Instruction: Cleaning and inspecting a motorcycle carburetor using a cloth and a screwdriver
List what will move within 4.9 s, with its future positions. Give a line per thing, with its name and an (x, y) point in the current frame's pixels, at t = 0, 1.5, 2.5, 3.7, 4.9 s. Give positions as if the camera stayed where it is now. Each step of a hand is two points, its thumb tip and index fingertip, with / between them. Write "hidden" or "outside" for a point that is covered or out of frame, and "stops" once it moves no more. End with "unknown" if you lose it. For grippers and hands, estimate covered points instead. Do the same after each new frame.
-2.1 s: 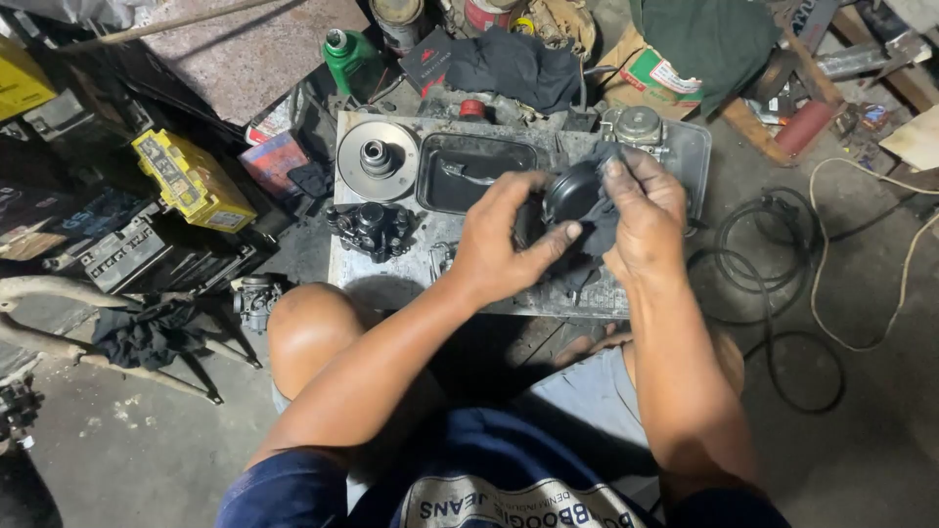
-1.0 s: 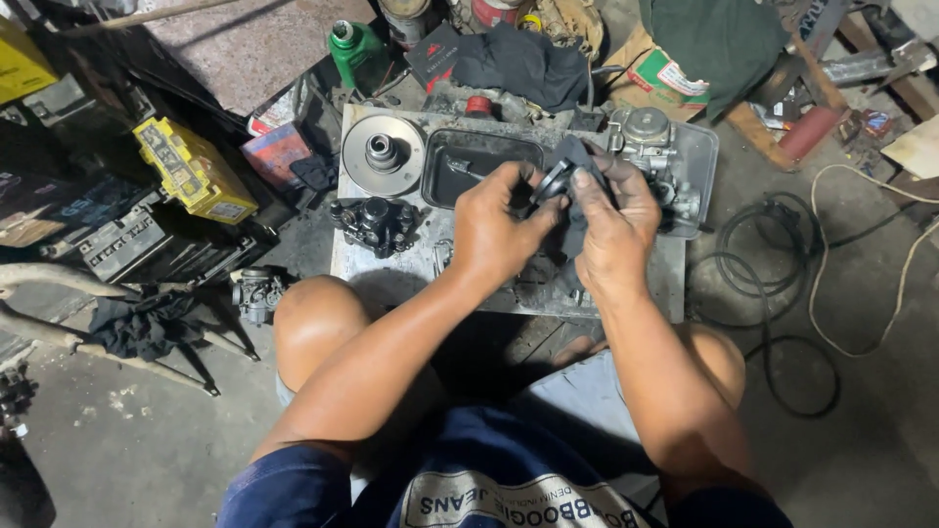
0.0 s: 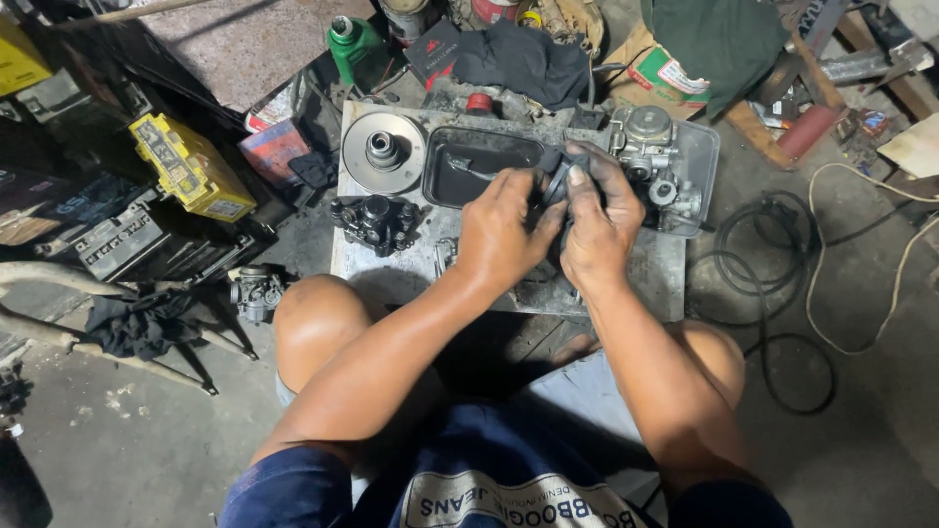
round black carburetor cap: (555, 183) (572, 189) (592, 193) (582, 194) (553, 206)
dark grey wiping cloth: (558, 198) (564, 174) (590, 170) (588, 174) (567, 178)
left hand: (559, 208)/(542, 194) (572, 218)/(552, 205) (588, 223)/(580, 186) (578, 206)/(583, 190) (569, 208)/(556, 199)
right hand: (570, 171)/(572, 157) (589, 172)/(584, 150) (613, 158)/(616, 135) (616, 156)/(615, 138) (574, 163)/(565, 148)

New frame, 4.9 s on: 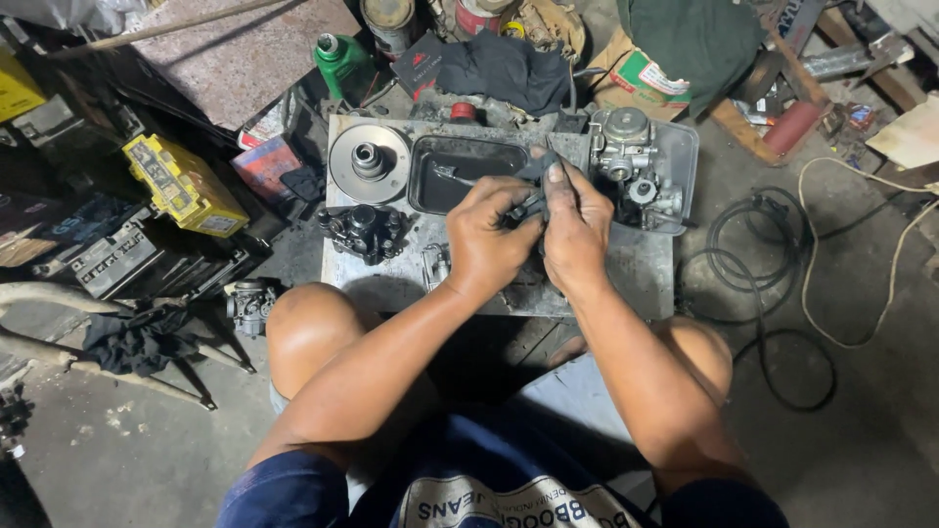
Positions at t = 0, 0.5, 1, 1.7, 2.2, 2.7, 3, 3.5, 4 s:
round black carburetor cap: (528, 207) (542, 204) (533, 170) (528, 179) (481, 188) (451, 198) (438, 201) (424, 211) (394, 232)
dark grey wiping cloth: (540, 179) (562, 183) (586, 201) (590, 226) (577, 245) (563, 239) (561, 256) (557, 258) (584, 260)
silver carburetor body with round opening: hidden hidden (473, 276) (473, 276) (473, 276) (473, 276) (473, 276) (473, 276) (454, 277)
left hand: (544, 208)/(531, 200) (558, 212)/(544, 199) (528, 180)/(508, 149) (529, 188)/(509, 158) (483, 193)/(465, 168) (454, 203)/(437, 177) (439, 207)/(423, 182) (427, 214)/(409, 192) (393, 235)/(386, 207)
right hand: (545, 164)/(537, 150) (574, 154)/(554, 158) (640, 153)/(622, 142) (625, 150)/(627, 146) (577, 227)/(594, 188) (555, 254)/(565, 225) (551, 264)/(560, 239) (540, 256)/(547, 220) (456, 303)/(448, 253)

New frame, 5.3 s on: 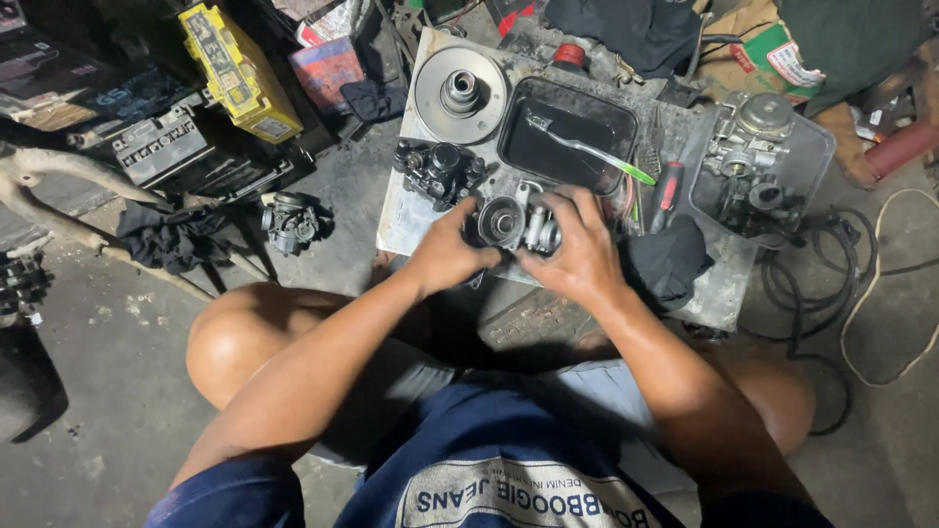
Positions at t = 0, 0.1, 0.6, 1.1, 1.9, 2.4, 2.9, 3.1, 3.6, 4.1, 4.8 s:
silver carburetor body with round opening: (514, 223) (515, 221) (531, 232) (548, 233) (554, 232) (549, 230) (548, 230) (549, 231) (550, 229) (550, 228) (559, 229)
left hand: (497, 258)/(476, 205) (503, 260)/(485, 201) (529, 275)/(520, 190) (528, 269)/(535, 194) (534, 269)/(533, 191) (529, 268)/(526, 190) (528, 268)/(526, 192) (528, 268)/(527, 190) (531, 267)/(526, 190) (531, 268)/(526, 189) (540, 265)/(534, 187)
right hand: (523, 253)/(537, 201) (528, 251)/(544, 194) (527, 264)/(578, 179) (542, 266)/(581, 171) (589, 231)/(588, 205) (589, 235)/(598, 214) (592, 228)/(606, 213) (594, 225)/(610, 216) (595, 223)/(600, 203) (605, 238)/(623, 219) (654, 213)/(659, 197)

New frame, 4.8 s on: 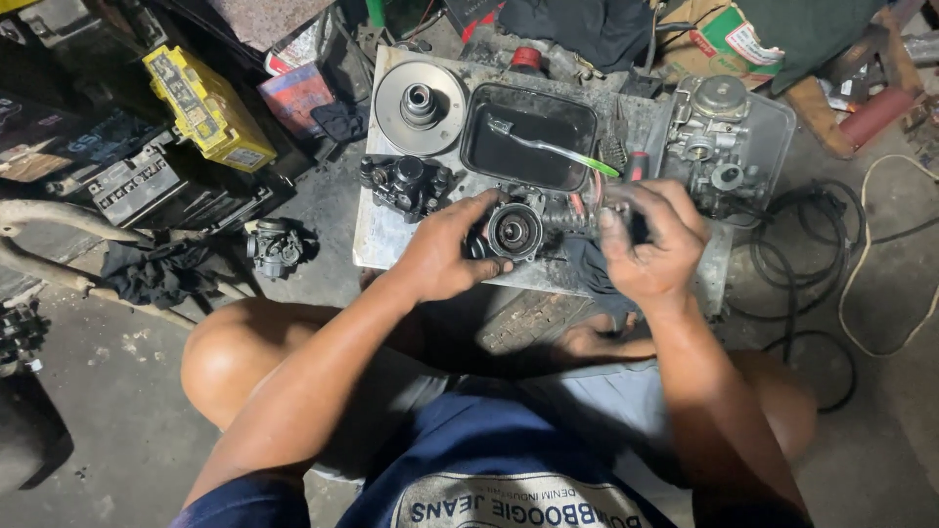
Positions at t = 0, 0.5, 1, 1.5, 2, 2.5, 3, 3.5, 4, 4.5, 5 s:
round black carburetor cap: hidden hidden hidden hidden hidden hidden hidden (499, 298) (567, 251) (569, 233) (571, 231)
metal coil spring: (594, 219) (566, 216) (554, 217) (525, 232) (519, 216) stops
right hand: (604, 205)/(608, 190) (549, 216)/(553, 197) (538, 216)/(546, 194) (524, 233)/(525, 216) (521, 243)/(533, 195) (491, 298)/(493, 285) (471, 298)/(470, 285) (508, 320)/(501, 301) (575, 260)/(571, 216) (573, 253)/(578, 213) (561, 264)/(583, 207)

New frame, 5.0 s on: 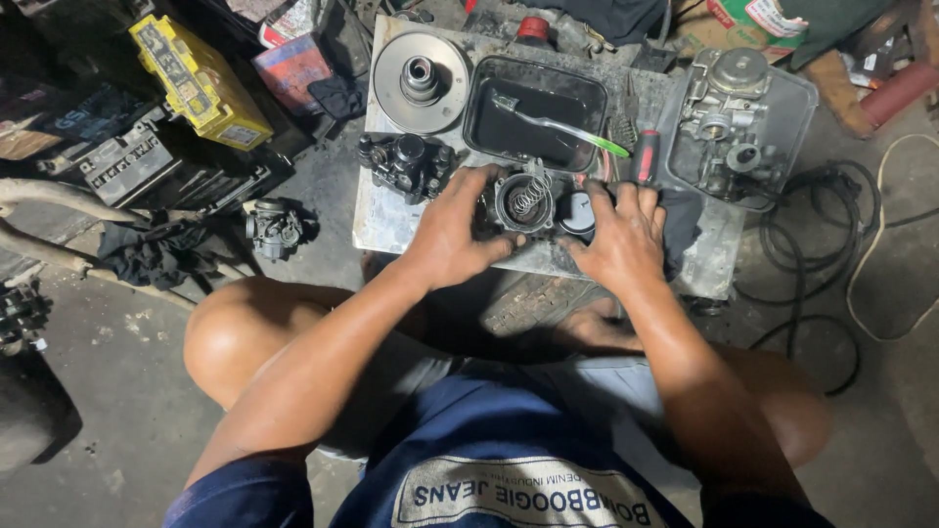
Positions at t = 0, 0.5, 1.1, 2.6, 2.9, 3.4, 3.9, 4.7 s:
round black carburetor cap: (578, 213) (592, 205) (596, 168) (537, 197) (535, 199) (532, 201) (533, 203) (541, 206)
left hand: (514, 243)/(499, 169) (518, 244)/(503, 172) (524, 244)/(511, 173) (522, 239)/(508, 171) (517, 239)/(507, 173) (518, 239)/(506, 174) (519, 241)/(509, 173) (511, 215)/(514, 187)
right hand: (567, 247)/(591, 188) (579, 238)/(606, 181) (621, 179)/(591, 141) (523, 227)/(550, 168) (519, 227)/(543, 172) (518, 229)/(543, 176) (517, 233)/(543, 178) (527, 236)/(553, 178)

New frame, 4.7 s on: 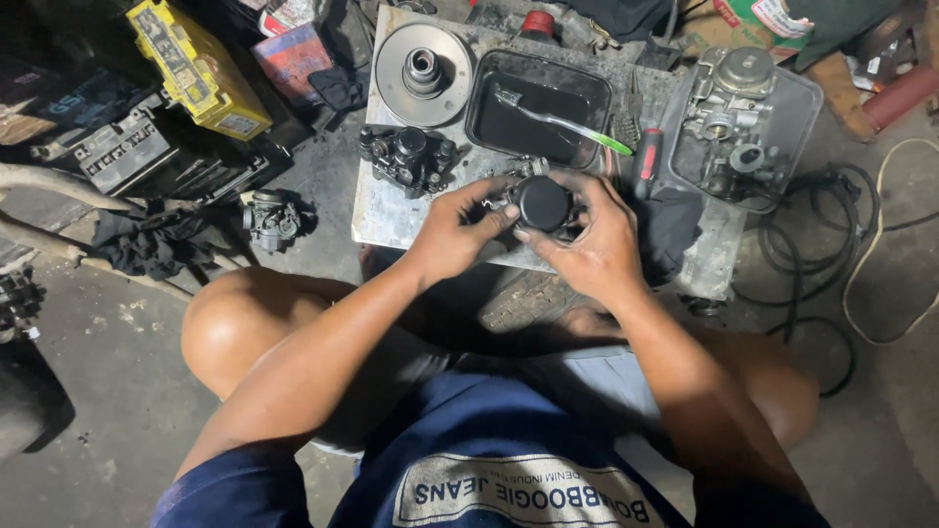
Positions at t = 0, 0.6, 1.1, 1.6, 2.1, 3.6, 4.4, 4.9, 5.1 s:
round black carburetor cap: (543, 202) (536, 196) (530, 192) (530, 199) (525, 205) (523, 202) (504, 198) (512, 201) (519, 204)
silver carburetor body with round opening: (521, 211) (528, 214) (518, 210) (520, 211) (515, 216) (516, 215) (501, 211) (507, 209) (511, 212)
left hand: (513, 211)/(516, 182) (508, 190)/(508, 178) (499, 181)/(500, 174) (539, 203)/(518, 182) (533, 222)/(500, 197) (526, 213)/(507, 202) (500, 202)/(488, 196) (510, 214)/(489, 204) (510, 221)/(493, 212)
right hand: (528, 233)/(556, 174) (519, 225)/(552, 166) (507, 219)/(545, 165) (516, 226)/(547, 172) (527, 222)/(542, 179) (548, 219)/(560, 215) (581, 196)/(590, 180) (553, 225)/(558, 192) (556, 224)/(562, 192)

